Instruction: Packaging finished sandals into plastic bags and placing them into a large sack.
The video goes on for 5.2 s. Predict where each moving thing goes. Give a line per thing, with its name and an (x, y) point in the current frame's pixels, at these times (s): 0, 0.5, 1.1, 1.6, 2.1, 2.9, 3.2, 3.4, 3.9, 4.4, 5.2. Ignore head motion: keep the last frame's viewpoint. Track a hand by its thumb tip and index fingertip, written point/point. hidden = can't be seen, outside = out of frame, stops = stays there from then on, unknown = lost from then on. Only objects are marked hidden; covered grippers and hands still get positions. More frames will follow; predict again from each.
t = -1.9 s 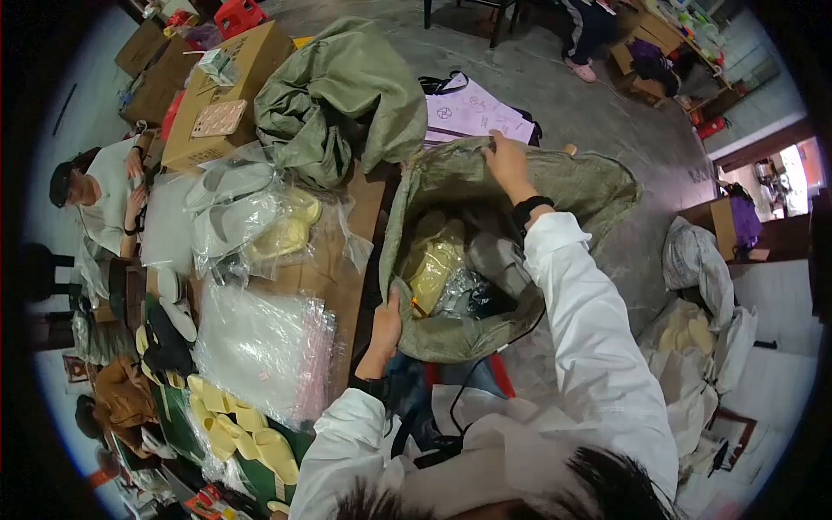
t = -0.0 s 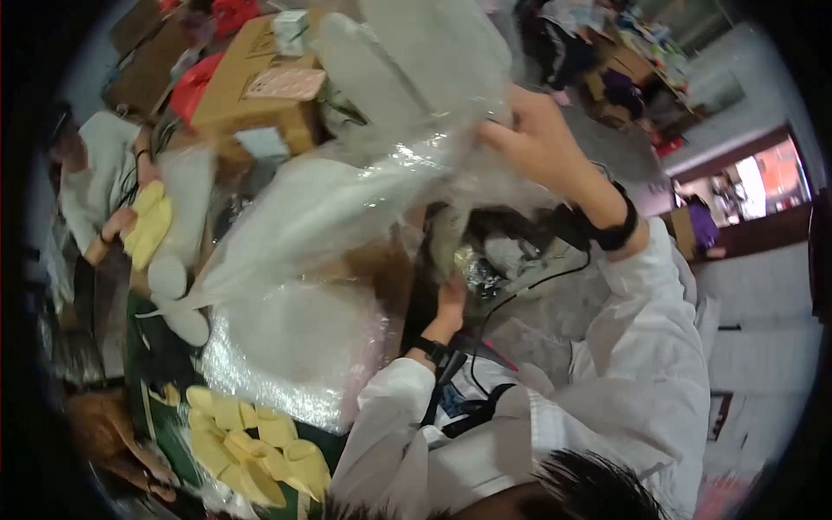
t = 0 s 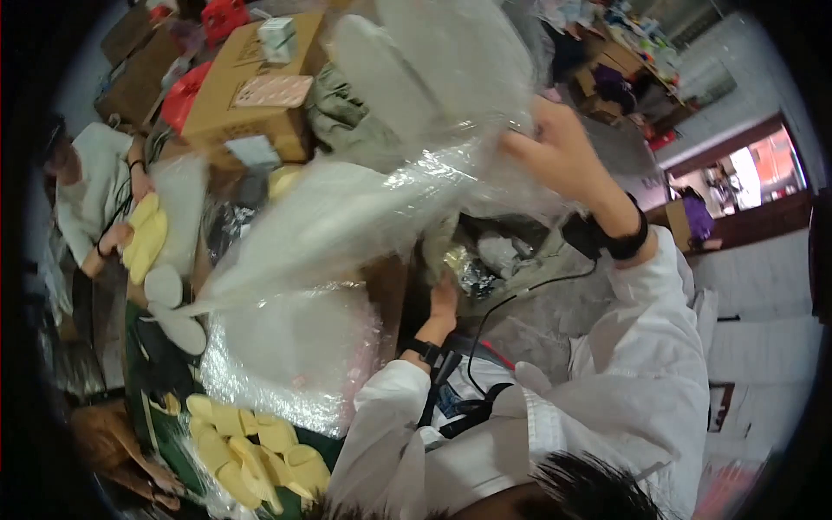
green woven sack: (494, 250) (513, 240) (507, 233) (507, 203) (507, 213) (454, 247) (501, 228) (517, 228) (510, 233) (493, 240) (480, 221)
bunch of bagged light grey sandals: (390, 149) (537, 248) (494, 258) (494, 258) (494, 258) (494, 258) (494, 258) (494, 258) (494, 258) (494, 258) hidden
bunch of bagged black and yellow sandals: (250, 208) (250, 208) (250, 208) (245, 244) (292, 220) (586, 236) (576, 252) (497, 239) (443, 257) (443, 257) hidden
left hand: (445, 273)/(455, 281) (425, 262)/(444, 260) (478, 258)/(476, 272) (481, 263)/(476, 256) (479, 282)/(477, 273) (424, 269)/(440, 274) (429, 269)/(447, 272) (427, 265)/(442, 273) (434, 256)/(433, 259) (443, 286)/(426, 277) (280, 442)/(265, 469)
right hand: (503, 140)/(497, 119) (567, 275)/(567, 263) (487, 227)/(481, 202) (268, 261)/(288, 274) (354, 199)/(361, 196) (662, 199)/(656, 189) (608, 218)/(606, 218) (536, 219)/(535, 222) (507, 315)/(505, 301) (480, 196)/(482, 184) (333, 375)/(323, 364)

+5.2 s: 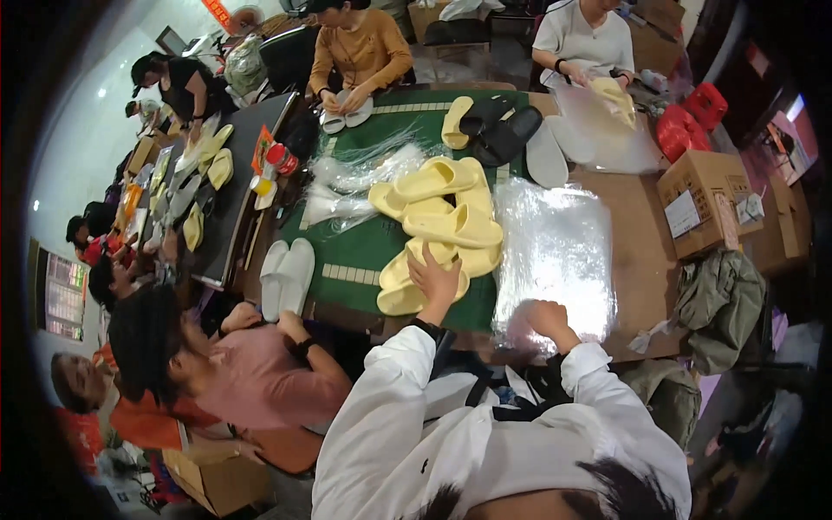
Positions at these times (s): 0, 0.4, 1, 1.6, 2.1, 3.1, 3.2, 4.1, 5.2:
pair of yellow sandals: (445, 204) (451, 200) (478, 194) (560, 261) (556, 263) (569, 360) (570, 359) (599, 361) (582, 325)
left hand: (456, 263)/(419, 244) (459, 215)/(463, 205) (470, 191)/(477, 181) (548, 287)/(544, 274) (509, 314)/(512, 290) (534, 314)/(542, 282) (530, 307)/(536, 284) (566, 263)/(562, 261) (572, 325)/(587, 305)
right hand: (532, 314)/(535, 303) (536, 322)/(541, 311) (562, 322)/(567, 313) (571, 297)/(572, 288) (539, 253)/(551, 255) (580, 368)/(573, 365) (577, 367)/(567, 361) (609, 378)/(606, 376) (580, 341)/(580, 332)

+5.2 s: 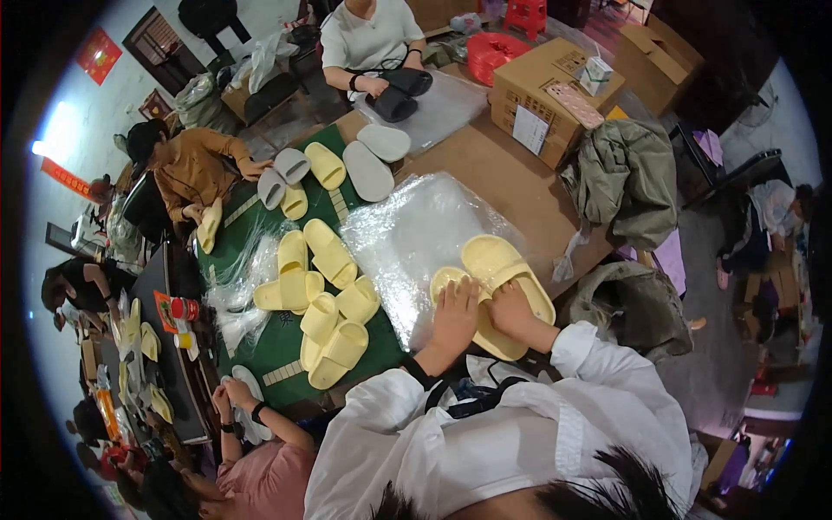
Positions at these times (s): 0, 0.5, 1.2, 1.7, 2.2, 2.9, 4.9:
pair of yellow sandals: (491, 294) (469, 244) (452, 256) (526, 198) stops
pair of yellow sandals: (330, 342) (330, 342) (330, 342) (334, 338) (349, 294) (458, 260) (493, 318)
clear plastic bag: (435, 253) (462, 245) (458, 258) (540, 204) (534, 212) stops
left hand: (470, 307)/(471, 282) (498, 330)/(515, 303) (498, 282)/(497, 251) (338, 338)/(321, 354) (337, 293)/(350, 282) (432, 321)/(434, 311) (375, 429)/(371, 430)
right hand: (493, 313)/(489, 304) (466, 277)/(463, 265) (506, 228)/(495, 225) (578, 189)/(576, 185) (518, 258)/(525, 246) (451, 272)/(454, 265) (513, 316)/(504, 313)

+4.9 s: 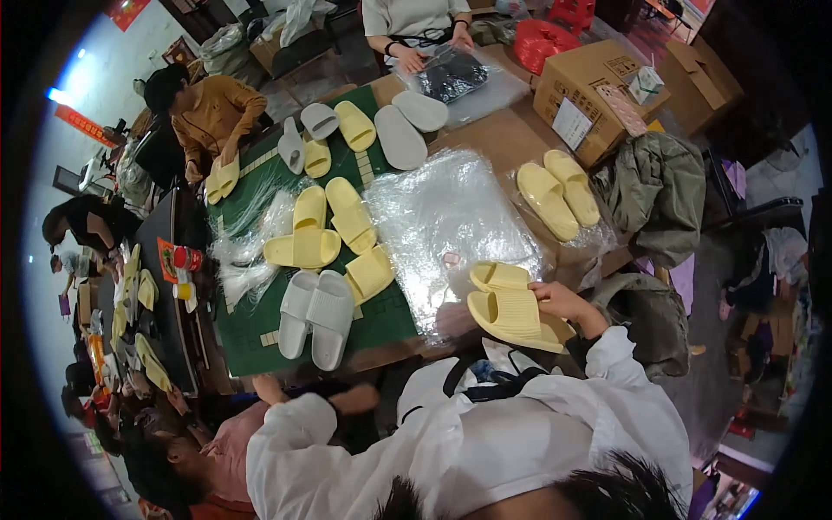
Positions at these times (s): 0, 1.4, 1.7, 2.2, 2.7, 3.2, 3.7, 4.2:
pair of yellow sandals: (514, 308) (534, 307) (516, 310) (524, 285) (506, 265) (509, 257) (525, 293) (547, 282)
clear plastic bag: (452, 238) (452, 238) (452, 238) (460, 233) (453, 230) (444, 226) (459, 232) (476, 237)
left hand: (369, 400)/(365, 401) (327, 356)/(323, 354) (456, 314)/(446, 282) (475, 287)/(475, 263) (473, 286)/(481, 258) (461, 252)/(463, 230) (460, 231)/(461, 226) (482, 274)/(497, 251)
right hand: (532, 309)/(523, 305) (545, 307)/(541, 305) (531, 307)/(527, 304) (513, 298)/(517, 296) (499, 279)/(501, 273) (498, 272)/(501, 268) (520, 290)/(518, 283) (535, 279)/(537, 275)

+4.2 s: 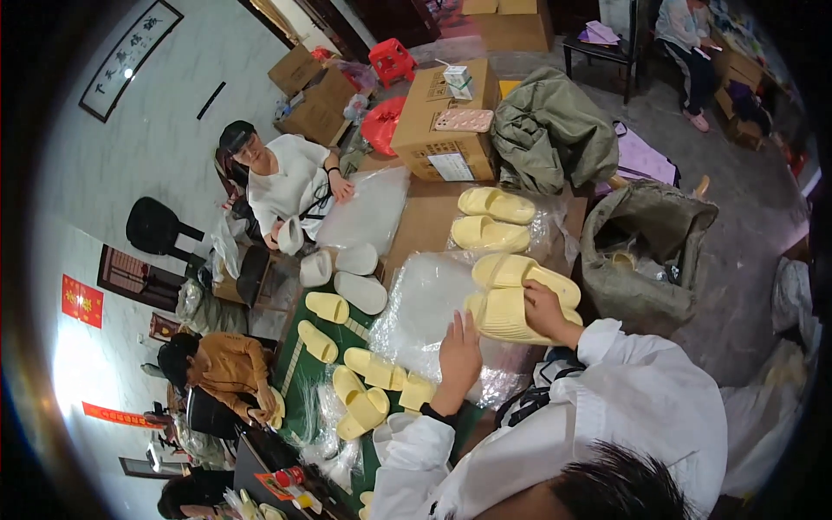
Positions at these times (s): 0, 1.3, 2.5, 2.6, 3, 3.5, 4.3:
pair of yellow sandals: (523, 299) (493, 271) (475, 237) (470, 234) (478, 220) (463, 229) (463, 229)
pair of light grey sandals: (394, 433) (394, 433) (394, 433) (394, 433) (394, 433) (394, 433) (406, 456)
clear plastic bag: (449, 318) (480, 271) (473, 242) (463, 238) (488, 225) (472, 236) (472, 236)
left hand: (477, 337)/(471, 313) (504, 361)/(521, 346) (475, 375)/(466, 360) (477, 387)/(471, 375) (483, 404)/(476, 395) (473, 404)/(464, 397) (418, 443)/(401, 457)
right hand: (519, 302)/(518, 297) (499, 308)/(499, 295) (456, 196)/(452, 194) (452, 191)/(446, 178) (491, 219)/(492, 225) (500, 245)/(512, 220) (500, 373)/(479, 358)

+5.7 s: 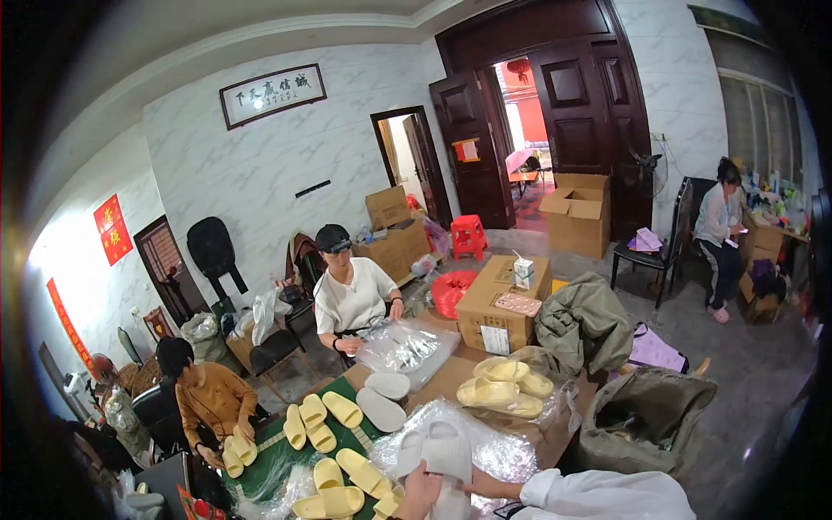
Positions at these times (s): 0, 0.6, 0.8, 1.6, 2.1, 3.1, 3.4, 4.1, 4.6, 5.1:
pair of light grey sandals: (435, 461) (451, 461) (455, 467) (451, 468) (451, 459) (507, 452) (524, 473) (507, 471) (539, 461) (519, 452)
clear plastic bag: (455, 448) (455, 448) (455, 448) (455, 448) (455, 448) (445, 464) (446, 461) (448, 455) (450, 459) (443, 457)
left hand: (425, 460)/(429, 452) outside outside outside (485, 493)/(488, 493) (463, 500)/(461, 494) (464, 504)/(462, 495) (459, 483)/(458, 486) (482, 493)/(471, 486) (467, 498)/(466, 474)
right hand: (454, 486)/(457, 457) (489, 458)/(496, 439) (493, 462)/(501, 439) (468, 475)/(461, 465) (452, 471)/(455, 453) (540, 443)/(531, 438) (563, 463)/(551, 463) (534, 480)/(519, 477) (567, 464)/(554, 464) (518, 473)/(515, 468)

